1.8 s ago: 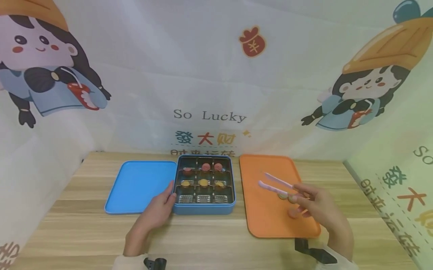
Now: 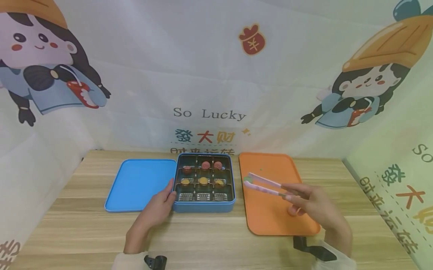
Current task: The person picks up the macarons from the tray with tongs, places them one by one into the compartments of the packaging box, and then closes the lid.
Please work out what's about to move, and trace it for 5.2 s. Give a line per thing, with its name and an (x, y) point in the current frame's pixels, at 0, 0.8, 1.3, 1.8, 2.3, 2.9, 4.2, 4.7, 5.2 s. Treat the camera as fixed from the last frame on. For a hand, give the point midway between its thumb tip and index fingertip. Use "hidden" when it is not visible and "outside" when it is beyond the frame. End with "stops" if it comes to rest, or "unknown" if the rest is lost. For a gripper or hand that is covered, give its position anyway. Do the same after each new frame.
pink-tipped metal tongs: (275, 189) (252, 192) (260, 191) (303, 198) (301, 204) (312, 214) (313, 212) (311, 209) (318, 217)
green macaron: (249, 180) (227, 189) (221, 197) stops
right hand: (273, 187) (251, 188) (259, 187) (297, 195) (297, 201) (307, 210) (308, 208) (307, 206) (313, 213)

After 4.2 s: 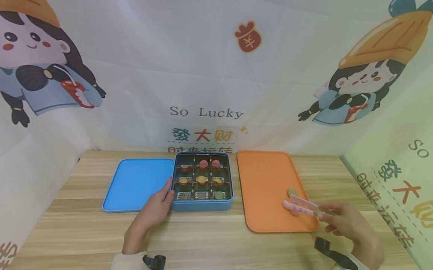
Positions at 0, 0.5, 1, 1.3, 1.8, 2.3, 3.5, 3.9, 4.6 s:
pink-tipped metal tongs: (311, 208) (308, 206) (315, 214) (306, 203) (285, 188) (268, 185) (234, 184) stops
pink macaron: (294, 211) (294, 211) (294, 208) (282, 196) (262, 179) (244, 177) (210, 180) (207, 180) (206, 181)
right hand: (306, 205) (305, 203) (311, 209) (301, 200) (281, 187) (265, 184) (234, 183) (231, 183) (230, 184)

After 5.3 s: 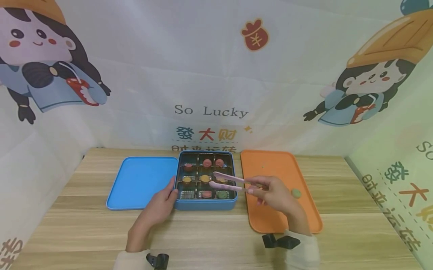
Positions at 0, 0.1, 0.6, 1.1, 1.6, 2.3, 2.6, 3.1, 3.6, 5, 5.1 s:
pink-tipped metal tongs: (240, 184) (248, 182) (306, 188) (311, 197) (310, 192) (305, 194) (307, 193) (315, 196) (312, 196) (315, 197) (317, 200)
right hand: (241, 182) (248, 181) (300, 187) (306, 194) (305, 191) (300, 191) (300, 190) (305, 192) (305, 192) (308, 194) (310, 195)

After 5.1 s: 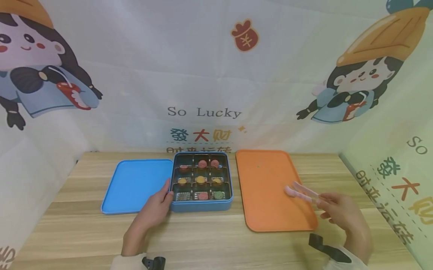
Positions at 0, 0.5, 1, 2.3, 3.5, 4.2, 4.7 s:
pink-tipped metal tongs: (312, 197) (312, 198) (300, 185) (268, 180) (238, 183) (231, 184) (226, 186)
green macaron: (292, 192) (292, 189) (279, 175) (242, 171) (213, 179) (206, 180) (199, 182)
right hand: (305, 193) (306, 194) (293, 184) (264, 178) (237, 182) (231, 182) (225, 183)

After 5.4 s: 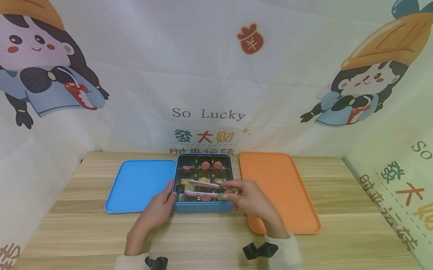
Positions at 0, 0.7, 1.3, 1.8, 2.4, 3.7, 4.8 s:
pink-tipped metal tongs: (216, 191) (216, 190) (279, 185) (282, 204) (265, 215) stops
green macaron: (189, 187) (187, 198) stops
blue square box lid: (141, 185) (141, 185) (141, 185) (141, 185) (141, 185) (144, 187) (139, 195)
right hand: (216, 187) (216, 188) (271, 183) (279, 205) (272, 202) (160, 207) (154, 205)

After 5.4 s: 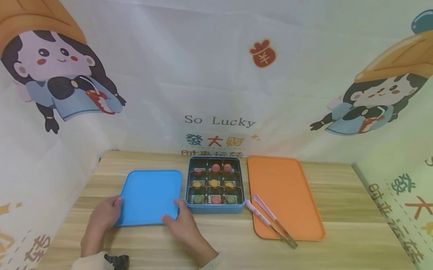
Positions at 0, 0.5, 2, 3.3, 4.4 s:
blue square box lid: (150, 197) (139, 197) (203, 168) (213, 167) (213, 183)
left hand: (120, 192) (107, 192) (166, 166) (181, 165) (186, 177)
right hand: (167, 201) (168, 201) (229, 167) (233, 163) (227, 174)

